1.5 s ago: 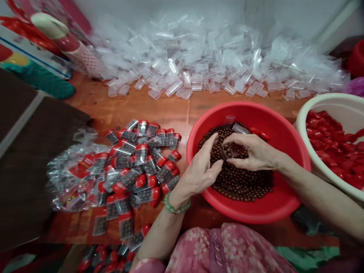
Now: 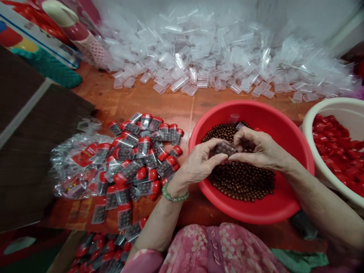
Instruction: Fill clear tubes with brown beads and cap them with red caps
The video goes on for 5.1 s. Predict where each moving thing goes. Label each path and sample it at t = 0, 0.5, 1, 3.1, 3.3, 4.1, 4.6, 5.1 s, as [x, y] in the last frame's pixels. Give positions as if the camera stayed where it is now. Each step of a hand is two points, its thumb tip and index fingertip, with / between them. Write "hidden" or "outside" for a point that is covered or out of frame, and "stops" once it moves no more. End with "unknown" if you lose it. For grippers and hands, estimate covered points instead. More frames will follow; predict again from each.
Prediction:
clear plastic tube: [225, 149] [221, 147] [223, 145] hidden [221, 142] [220, 149] stops
red cap: hidden hidden [266, 141] hidden [225, 136] [225, 140] [224, 141] [220, 140]
right hand: [228, 157]/[237, 150] [234, 151]/[245, 148] [259, 128]/[257, 131] [229, 139]/[224, 135] [224, 143]/[217, 138] [228, 146]/[220, 137] [228, 145]/[220, 137] [222, 142]/[218, 139]

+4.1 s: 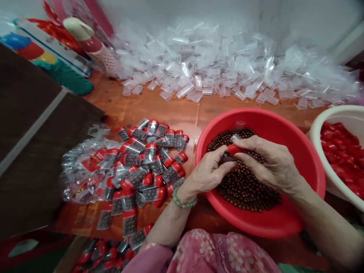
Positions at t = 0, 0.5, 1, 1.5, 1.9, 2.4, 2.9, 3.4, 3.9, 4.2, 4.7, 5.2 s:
clear plastic tube: [227, 157] [229, 156] [228, 156] [226, 154] [223, 151] [223, 153] [224, 154] [225, 152] [226, 154] [227, 153] [221, 151] [222, 155]
red cap: [234, 149] [234, 150] [229, 148] [227, 147] [225, 143] [224, 146] [226, 148] [228, 145] [227, 148] [228, 146] [223, 143] [223, 147]
left hand: [238, 163]/[241, 160] [237, 161]/[239, 161] [234, 160]/[237, 159] [236, 158]/[234, 160] [236, 151]/[233, 156] [237, 153]/[241, 153] [240, 154]/[242, 153] [235, 155]/[241, 149] [230, 158]/[233, 156] [230, 155]/[230, 155] [235, 152]/[235, 154] [231, 151]/[240, 158]
right hand: [236, 155]/[228, 146] [236, 153]/[228, 146] [230, 150]/[225, 147] [229, 150]/[225, 150] [219, 162]/[221, 138] [221, 161]/[219, 140] [224, 161]/[216, 138] [229, 151]/[220, 142] [226, 153]/[218, 149] [226, 148]/[222, 143] [218, 162]/[216, 135] [216, 168]/[215, 140]

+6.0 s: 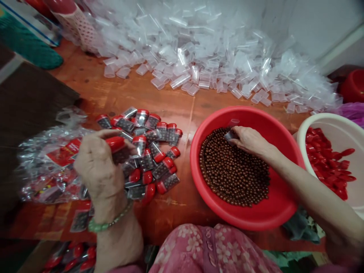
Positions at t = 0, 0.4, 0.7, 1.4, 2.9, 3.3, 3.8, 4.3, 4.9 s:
clear plastic tube: [120, 154] [114, 143] [105, 152] stops
clear plastic tube: [230, 136] [226, 138] [220, 159] [225, 174] [228, 151] [222, 151] [217, 147] [218, 148] [226, 153]
red cap: hidden hidden [257, 150] [257, 150] [250, 145] [237, 150] [249, 160] [233, 157] [246, 141]
left hand: [103, 137]/[121, 130] [124, 135]/[118, 124] [183, 141]/[187, 137] [224, 178]/[227, 168] [236, 158]/[237, 152] [234, 154]/[229, 150] [235, 150]/[226, 147] [232, 154]/[227, 147] [238, 161]/[240, 155]
right hand: [231, 141]/[231, 136] [227, 137]/[225, 134] [215, 160]/[219, 157] [219, 167]/[220, 170] [257, 148]/[257, 150] [244, 154]/[240, 156] [245, 168]/[245, 160] [232, 162]/[227, 148] [243, 148]/[243, 130]

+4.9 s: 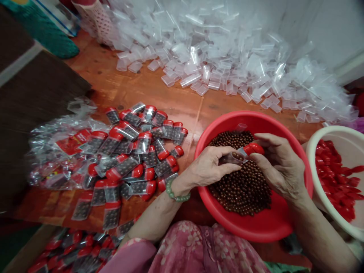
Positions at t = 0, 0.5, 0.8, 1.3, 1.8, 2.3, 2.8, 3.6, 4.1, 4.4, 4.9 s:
clear plastic tube: [232, 159] [231, 158] [230, 157] [231, 155] [230, 155] [231, 155] [241, 166] [242, 161] [233, 152] [234, 152] [232, 150]
red cap: [254, 149] [249, 150] [245, 152] [252, 152] [248, 153] [244, 151] [262, 146] [272, 147] [249, 140] [240, 138] [237, 142]
left hand: [244, 169]/[245, 162] [242, 165]/[237, 167] [242, 164]/[235, 165] [240, 161]/[240, 160] [239, 160]/[238, 160] [239, 161]/[239, 162] [248, 172]/[254, 162] [254, 170]/[257, 159] [247, 162]/[247, 150] [247, 160]/[248, 151] [237, 154]/[235, 157]
right hand: [250, 156]/[252, 137] [247, 156]/[248, 146] [244, 157]/[243, 149] [253, 158]/[253, 151] [250, 160]/[248, 154] [246, 159]/[243, 153] [261, 151]/[267, 140] [267, 153]/[277, 142] [249, 146]/[251, 135] [241, 141]/[242, 134] [239, 147]/[237, 141]

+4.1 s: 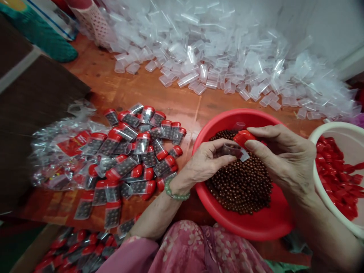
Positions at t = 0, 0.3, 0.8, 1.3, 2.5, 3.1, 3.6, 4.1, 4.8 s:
clear plastic tube: [230, 150] [232, 151] [230, 149] [232, 151] [228, 149] [146, 137] [157, 142] stops
red cap: [244, 138] [237, 137] [236, 140] [237, 145] [230, 141] [148, 129] [150, 135] stops
left hand: [243, 160]/[244, 148] [244, 159]/[245, 149] [234, 153]/[233, 155] [232, 156]/[230, 158] [238, 148]/[232, 153] [160, 128]/[146, 111] [214, 153]/[226, 147] [219, 151]/[226, 146] [230, 172]/[230, 139]
right hand: [245, 144]/[246, 133] [237, 140]/[238, 133] [235, 145]/[234, 139] [238, 150]/[235, 144] [218, 157]/[223, 133] [240, 157]/[237, 151] [254, 149]/[252, 152] [228, 185]/[217, 186] [237, 163]/[231, 146]

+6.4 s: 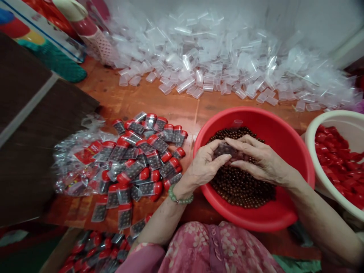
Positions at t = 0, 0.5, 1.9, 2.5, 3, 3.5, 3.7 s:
clear plastic tube: [226, 150] [224, 151] [230, 151] [220, 146] [222, 144] [231, 152] [234, 150]
red cap: hidden hidden [287, 144] [237, 150] [252, 140] [262, 137] [264, 136]
left hand: [233, 157]/[235, 150] [235, 158]/[234, 148] [249, 164]/[243, 147] [242, 153]/[232, 145] [213, 123]/[234, 135] [242, 155]/[245, 145] [243, 155]/[247, 144]
right hand: [234, 163]/[223, 142] [233, 175]/[225, 142] [297, 156]/[286, 147] [242, 155]/[233, 131] [250, 142]/[249, 133] [261, 137]/[259, 128] [260, 138]/[258, 126]

